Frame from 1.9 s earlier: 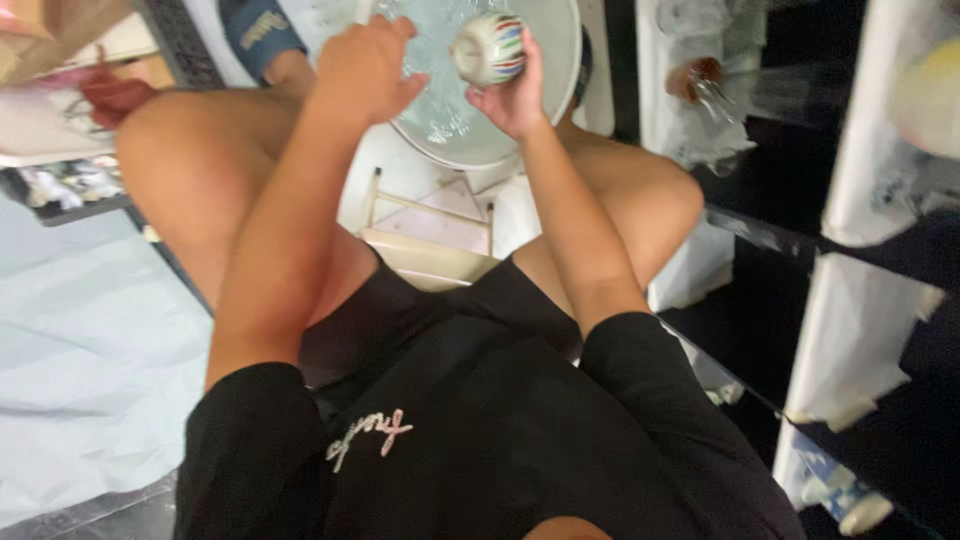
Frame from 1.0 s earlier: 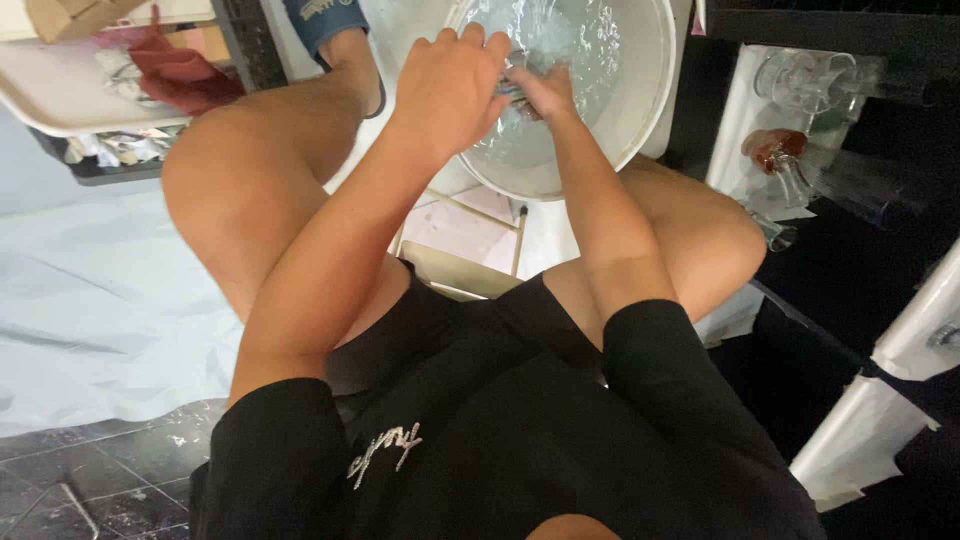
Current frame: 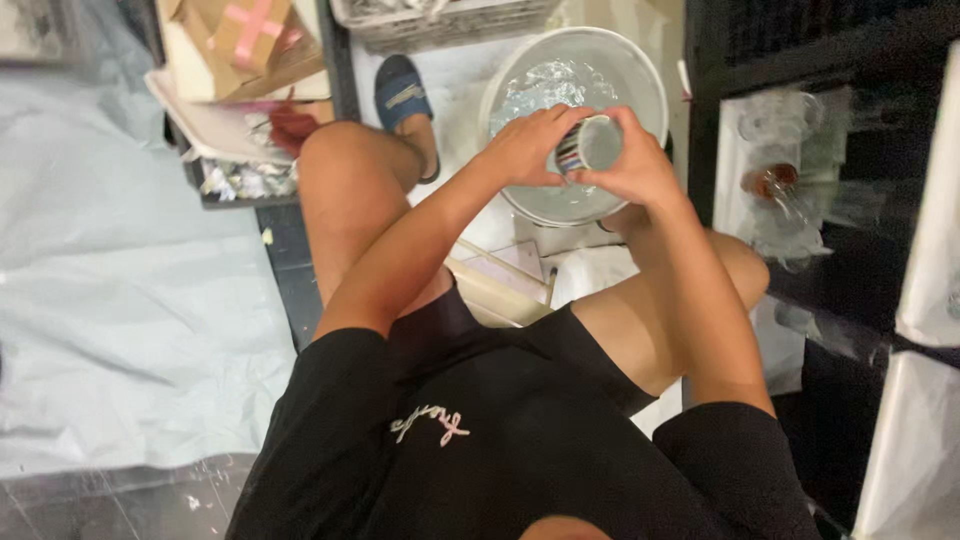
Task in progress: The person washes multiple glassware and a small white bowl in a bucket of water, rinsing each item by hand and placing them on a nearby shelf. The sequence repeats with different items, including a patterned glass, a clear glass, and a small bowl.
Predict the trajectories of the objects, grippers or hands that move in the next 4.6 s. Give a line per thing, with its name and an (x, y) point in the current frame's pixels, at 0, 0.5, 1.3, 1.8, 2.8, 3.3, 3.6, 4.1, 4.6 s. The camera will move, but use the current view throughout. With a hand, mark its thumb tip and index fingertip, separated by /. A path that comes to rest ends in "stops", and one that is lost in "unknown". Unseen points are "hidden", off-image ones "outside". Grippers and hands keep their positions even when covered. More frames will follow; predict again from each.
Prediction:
striped ceramic cup: (588, 145) (576, 144) (573, 135) (568, 134) (553, 143) (548, 160) (540, 159) (540, 159) (543, 131)
left hand: (558, 184)/(586, 114) (571, 175)/(582, 111) (572, 159)/(569, 108) (568, 163)/(567, 108) (532, 160)/(572, 112) (524, 187)/(545, 135) (540, 183)/(532, 130) (545, 136)/(521, 168) (540, 109)/(545, 127)
right hand: (577, 179)/(607, 113) (553, 171)/(595, 113) (552, 150)/(555, 135) (552, 151)/(552, 150) (612, 129)/(608, 123) (624, 128)/(617, 121) (628, 131)/(617, 130) (638, 124)/(637, 113) (632, 129)/(634, 111)

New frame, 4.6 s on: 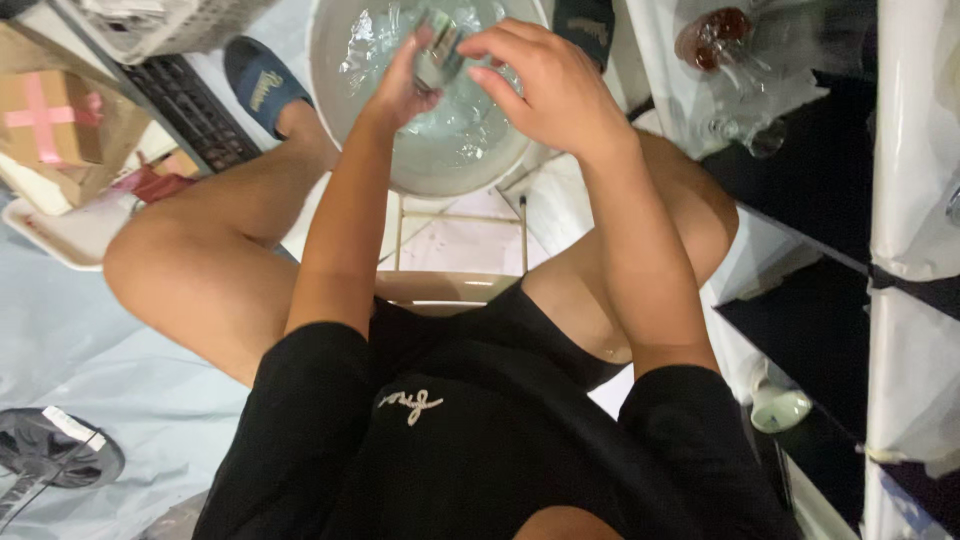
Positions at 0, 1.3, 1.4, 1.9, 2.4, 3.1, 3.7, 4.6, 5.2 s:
striped ceramic cup: (437, 52) (433, 67) (434, 72) (440, 42) (422, 70) (411, 82) (429, 103) (431, 94) (439, 85)
left hand: (417, 31)/(440, 43) (448, 64)/(396, 64) (449, 61)/(409, 77) (448, 83)/(421, 13) (405, 103)/(421, 27) (397, 87)/(417, 56) (410, 116)/(431, 68) (422, 128)/(430, 60) (438, 127)/(424, 49)
right hand: (474, 77)/(466, 51) (473, 78)/(469, 47) (472, 80)/(467, 49) (480, 56)/(469, 39) (492, 76)/(485, 53) (486, 78)/(478, 56) (474, 78)/(470, 56) (471, 85)/(470, 59) (469, 88)/(468, 62)

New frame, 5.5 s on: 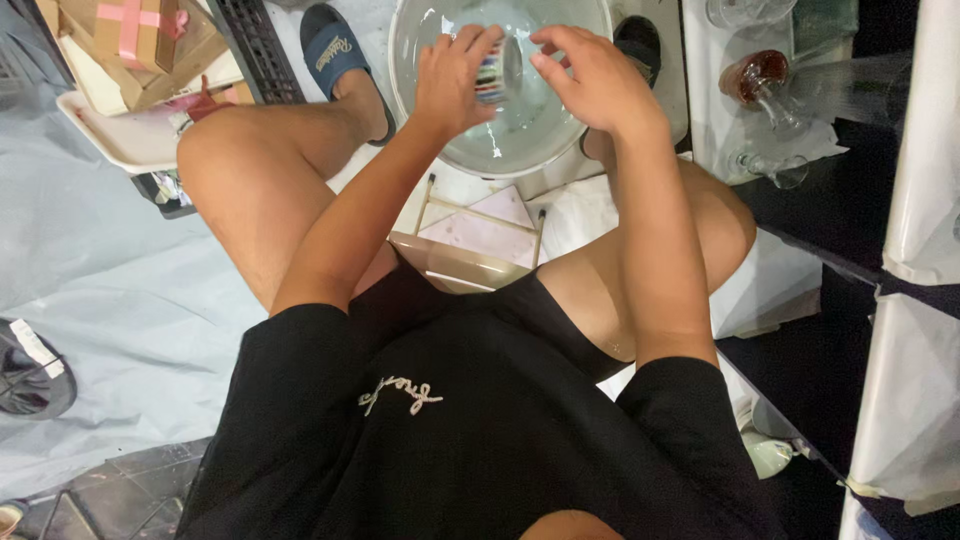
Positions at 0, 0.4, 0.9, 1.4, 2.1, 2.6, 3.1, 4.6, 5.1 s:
striped ceramic cup: (495, 71) (492, 77) (495, 73) (498, 75) (497, 72) (589, 102) (710, 447) (749, 270) (749, 279)
left hand: (484, 113)/(493, 44) (482, 107)/(505, 43) (474, 84)/(508, 40) (482, 70)/(511, 42) (474, 76)/(509, 41) (571, 121)/(584, 44) (619, 391)/(709, 388) (615, 357)/(655, 357) (615, 358)/(655, 352)
right hand: (535, 61)/(537, 40) (536, 57)/(540, 34) (538, 57)/(540, 36) (536, 60)/(538, 35) (532, 60)/(535, 36) (546, 130)/(619, 29) (629, 397)/(723, 379) (685, 245)/(755, 254) (698, 247)/(751, 267)

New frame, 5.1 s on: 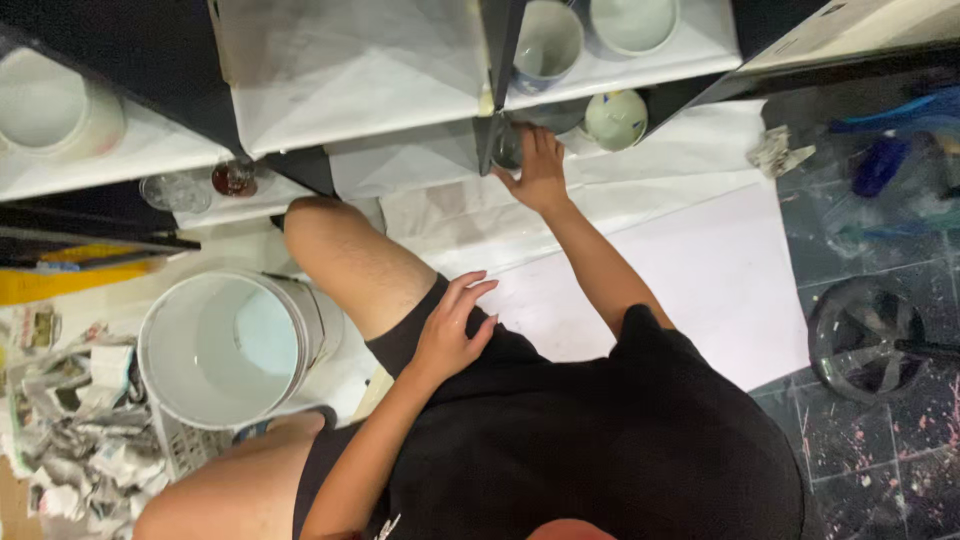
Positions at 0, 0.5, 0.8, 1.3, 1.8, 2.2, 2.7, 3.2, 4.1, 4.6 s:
striped ceramic cup: (510, 145) (571, 199) (648, 25) (640, 25) (674, 31) (705, 44) (705, 44) (705, 44) hidden hidden
tall clear glass: hidden hidden hidden hidden hidden hidden hidden hidden (357, 294) (268, 281)
left hand: (493, 319)/(493, 283) (509, 301)/(510, 266) (537, 328)/(543, 290) (544, 363)/(547, 319) (544, 356)/(546, 310) (536, 357)/(540, 315) (478, 313)/(467, 283) (436, 320)/(424, 299) (401, 336)/(342, 262) (298, 312)/(255, 295)
right hand: (497, 174)/(523, 126) (553, 230)/(603, 140) (605, 44)/outside (602, 39)/outside (641, 51)/outside (713, 84)/(795, 40) (461, 128)/(465, 102) (455, 123)/(454, 104) (399, 326)/(384, 307) (288, 247)/(261, 231)

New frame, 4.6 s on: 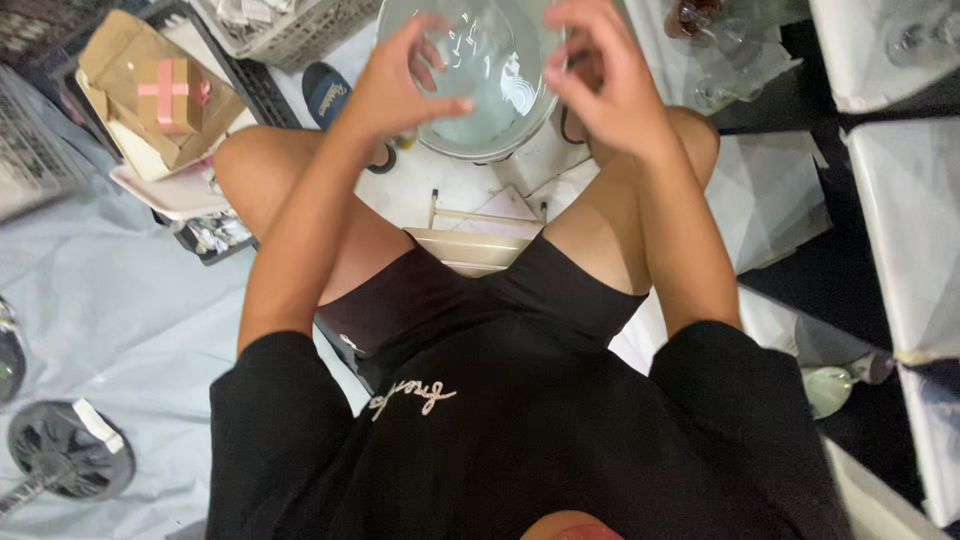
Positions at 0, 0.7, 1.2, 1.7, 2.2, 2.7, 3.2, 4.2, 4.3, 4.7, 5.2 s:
tall clear glass: (487, 63) (462, 72) (449, 69) (444, 77) (456, 50) (449, 72) (466, 89) (445, 68) (445, 70) (447, 58) (445, 57)
left hand: (460, 114)/(442, 38) (462, 33)/(464, 66) (462, 61)/(446, 65) (456, 95)/(410, 60) (472, 85)/(432, 25) (470, 108)/(436, 51) (464, 120)/(441, 59) (472, 91)/(420, 44) (467, 89)/(427, 52) (468, 74)/(438, 60) (464, 60)/(445, 59)
right hand: (557, 81)/(566, 37) (503, 9)/outside (489, 31)/outside (495, 35)/outside (495, 20)/(482, 8) (466, 73)/(447, 71) (464, 105)/(455, 85) (482, 59)/(480, 2) (493, 72)/(500, 26) (483, 54)/(482, 15) (480, 61)/(466, 18)

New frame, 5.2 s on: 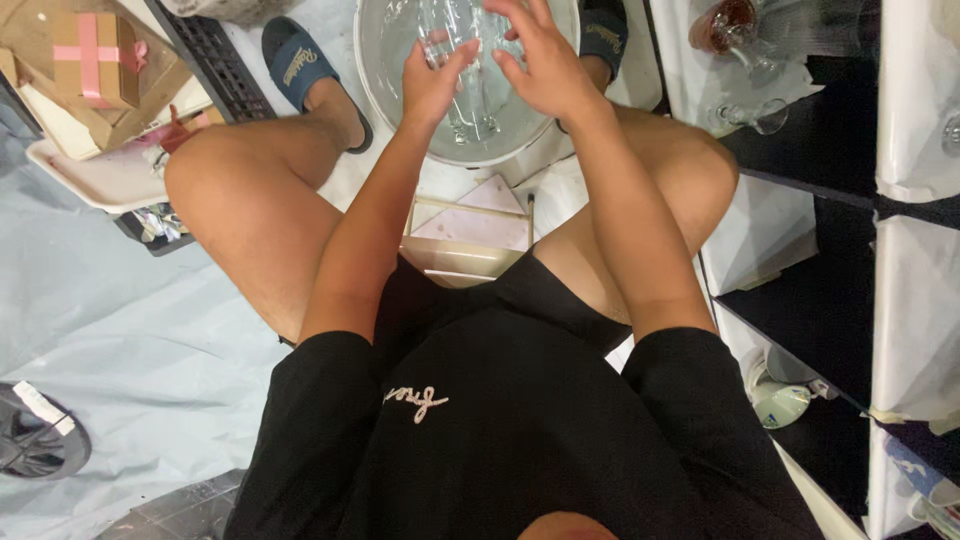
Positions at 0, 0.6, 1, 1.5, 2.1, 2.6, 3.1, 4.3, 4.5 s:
tall clear glass: (449, 33) (458, 70) (482, 39) (522, 12) (468, 39) (466, 56) (495, 47) (490, 57) (492, 60)
left hand: (473, 43)/(446, 32) (428, 23)/(474, 50) (488, 52)/outside (461, 92)/(462, 25) (449, 121)/(439, 74) (443, 112)/(430, 69) unknown
right hand: (497, 56)/(489, 6) (487, 49)/(479, 16) (486, 98)/(481, 27) (507, 64)/(532, 8) (479, 89)/(502, 50) (476, 104)/(479, 52) (473, 93)/(482, 42) (480, 102)/(495, 50) (482, 90)/(495, 52)

